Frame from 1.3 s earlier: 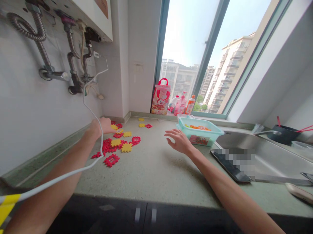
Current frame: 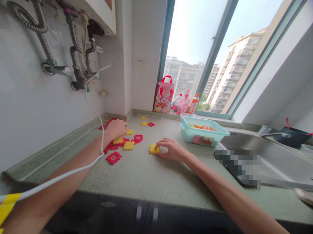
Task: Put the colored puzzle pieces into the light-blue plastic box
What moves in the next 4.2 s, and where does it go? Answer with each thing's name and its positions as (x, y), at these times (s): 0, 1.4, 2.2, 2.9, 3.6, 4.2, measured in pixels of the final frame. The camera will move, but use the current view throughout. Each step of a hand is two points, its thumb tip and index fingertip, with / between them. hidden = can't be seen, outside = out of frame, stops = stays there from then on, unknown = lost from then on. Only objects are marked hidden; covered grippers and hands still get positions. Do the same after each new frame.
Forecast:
yellow square puzzle piece: (130, 132) (131, 132) (152, 148) (201, 114) hidden hidden
left hand: (129, 129)/(127, 128) (131, 135)/(132, 129) (150, 153)/(151, 144) unknown
right hand: (158, 152)/(155, 149) (178, 132)/(174, 130) (156, 153)/(153, 148) (199, 119)/(201, 117) (191, 124)/(189, 123) (178, 131)/(175, 131)

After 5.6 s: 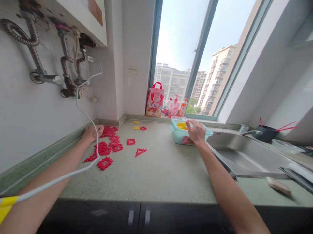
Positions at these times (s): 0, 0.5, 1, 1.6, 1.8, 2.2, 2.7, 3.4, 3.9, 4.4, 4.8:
yellow square puzzle piece: hidden (100, 129) (97, 123) (148, 149) (147, 146) (150, 145) (152, 143) (158, 139) (153, 146) (170, 125) hidden
yellow square puzzle piece: (136, 122) (136, 122) (136, 122) (136, 122) (136, 122) hidden hidden (153, 145) (150, 146) (170, 125) hidden
yellow square puzzle piece: (136, 128) (136, 128) (136, 128) (136, 128) (136, 128) (136, 128) (139, 130) (154, 151) (151, 155) stops
left hand: (103, 127)/(103, 131) (105, 131)/(103, 129) (100, 124)/(99, 120) (151, 149)/(150, 133) (147, 139)/(147, 133) (141, 122)/(141, 120) (141, 131)/(136, 130) (153, 155)/(152, 151) (146, 150)/(145, 151) (147, 159)/(148, 156) (149, 158)/(149, 158)
right hand: (187, 122)/(188, 121) (178, 126)/(176, 125) (165, 135)/(162, 133) (148, 154)/(146, 150) (149, 151)/(147, 146) (150, 151)/(149, 145) (152, 148)/(153, 142) (158, 143)/(158, 138) (153, 150)/(152, 147) (171, 129)/(171, 125) (198, 121)/(199, 121)

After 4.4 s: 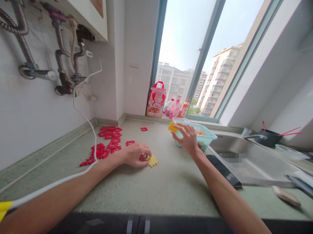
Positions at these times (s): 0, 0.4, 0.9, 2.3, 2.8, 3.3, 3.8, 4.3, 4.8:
yellow square puzzle piece: (153, 161) (153, 161) (151, 153) hidden hidden hidden hidden hidden hidden
red triangular puzzle piece: (143, 157) (143, 157) (143, 157) (143, 157) (143, 157) (150, 151) (154, 150) (153, 151) (152, 152)
red square puzzle piece: (116, 150) (116, 150) (116, 150) (116, 150) (116, 150) (124, 153) (132, 155) (136, 158) (136, 158)
red square puzzle piece: hidden hidden hidden hidden hidden hidden hidden (139, 150) (147, 152)
left hand: (148, 164)/(149, 160) (150, 163)/(150, 162) (149, 157)/(148, 154) (146, 146)/(142, 143) (123, 153)/(116, 147) (132, 154)/(125, 148) (140, 152)/(134, 150) (135, 154)/(135, 148) (144, 156)/(144, 152)
right hand: (174, 132)/(173, 127) (202, 124)/(203, 124) (150, 158)/(150, 153) (153, 154)/(149, 149) (147, 160)/(140, 155) (153, 153)/(153, 153) (156, 151)/(152, 145) (157, 152)/(155, 154) (154, 153)/(151, 154)

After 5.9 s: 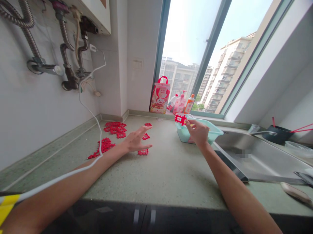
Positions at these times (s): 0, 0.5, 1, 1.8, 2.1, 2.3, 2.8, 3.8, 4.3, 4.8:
red square puzzle piece: (146, 136) (146, 136) (141, 138) (150, 144) (153, 145) (154, 146) (199, 123) hidden hidden hidden
red square puzzle piece: (143, 152) (143, 152) (143, 150) (150, 145) (153, 146) (156, 147) (200, 124) hidden hidden hidden
red square puzzle piece: (106, 162) (106, 162) (106, 162) (106, 162) (106, 162) (106, 162) (123, 166) (143, 152) stops
red square puzzle piece: hidden hidden hidden hidden hidden hidden hidden (144, 142) (153, 141) (153, 141)
red triangular puzzle piece: (93, 156) (93, 156) hidden hidden hidden hidden hidden hidden (135, 140) (137, 137)
red square puzzle piece: hidden hidden hidden hidden hidden hidden hidden hidden (153, 136) (160, 135)
left hand: (151, 146)/(153, 128) (145, 140)/(147, 139) (141, 141)/(145, 135) (147, 138)/(144, 135) (133, 124)/(132, 128) (123, 136)/(124, 133) (126, 162)/(131, 148) (147, 152)/(149, 133) (137, 143)/(137, 143) (138, 139)/(140, 138)
right hand: (187, 121)/(187, 123) (201, 122)/(203, 118) (147, 156)/(143, 150) (151, 149)/(150, 145) (153, 150)/(152, 146) (155, 150)/(153, 145) (195, 124)/(199, 120) (150, 145)/(146, 141) (156, 139)/(152, 137) (161, 138)/(159, 136)

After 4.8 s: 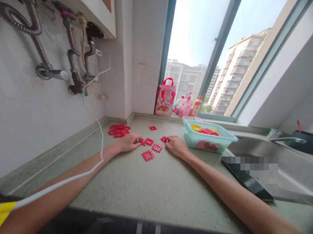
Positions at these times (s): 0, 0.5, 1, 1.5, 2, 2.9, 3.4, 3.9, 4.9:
red square puzzle piece: (148, 155) (148, 155) (148, 155) (148, 155) (148, 155) (148, 155) (148, 155) (149, 154) (193, 125)
red square puzzle piece: (157, 148) (157, 148) (157, 148) (157, 148) (157, 148) (157, 148) (157, 148) (165, 153) (196, 126)
red square puzzle piece: (149, 142) (150, 141) (152, 143) (153, 146) (151, 147) (204, 116) hidden hidden hidden
red triangular puzzle piece: (141, 142) (144, 141) (147, 145) (148, 146) (147, 146) (200, 118) hidden hidden hidden
left hand: (142, 144)/(144, 142) (143, 142)/(145, 141) (145, 145)/(145, 143) (147, 148)/(146, 144) (145, 147)/(144, 143) (148, 144)/(149, 137) (149, 145)/(149, 140) (148, 164)/(152, 148) (151, 145)/(150, 140)
right hand: (166, 142)/(164, 141) (155, 148)/(150, 144) (155, 155)/(151, 146) (156, 151)/(151, 145) (158, 146)/(154, 140) (199, 118)/(202, 117) (186, 124)/(186, 123) (163, 154)/(163, 151) (192, 130)/(193, 126)

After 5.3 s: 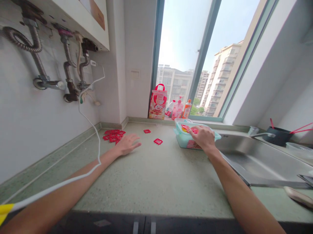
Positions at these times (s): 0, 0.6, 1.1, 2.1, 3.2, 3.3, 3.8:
red square puzzle piece: (158, 141) (158, 141) (162, 147) (153, 151) (149, 158) (149, 159) (169, 135)
red square puzzle piece: (122, 144) (124, 146) (135, 160) stops
bunch of red puzzle pieces: (113, 136) (125, 137) (142, 146) (142, 143) (138, 149) (138, 150) (136, 149)
left hand: (140, 143)/(139, 138) (129, 142)/(128, 134) (142, 156)/(146, 143) (142, 146)/(146, 145) (142, 144)/(143, 141) (142, 144)/(144, 141) (142, 144)/(139, 144)
right hand: (190, 129)/(191, 129) (162, 149)/(159, 144) (160, 150)/(164, 149) (158, 155)/(156, 150) (149, 162)/(145, 156) (150, 163)/(145, 158) (170, 140)/(168, 135)

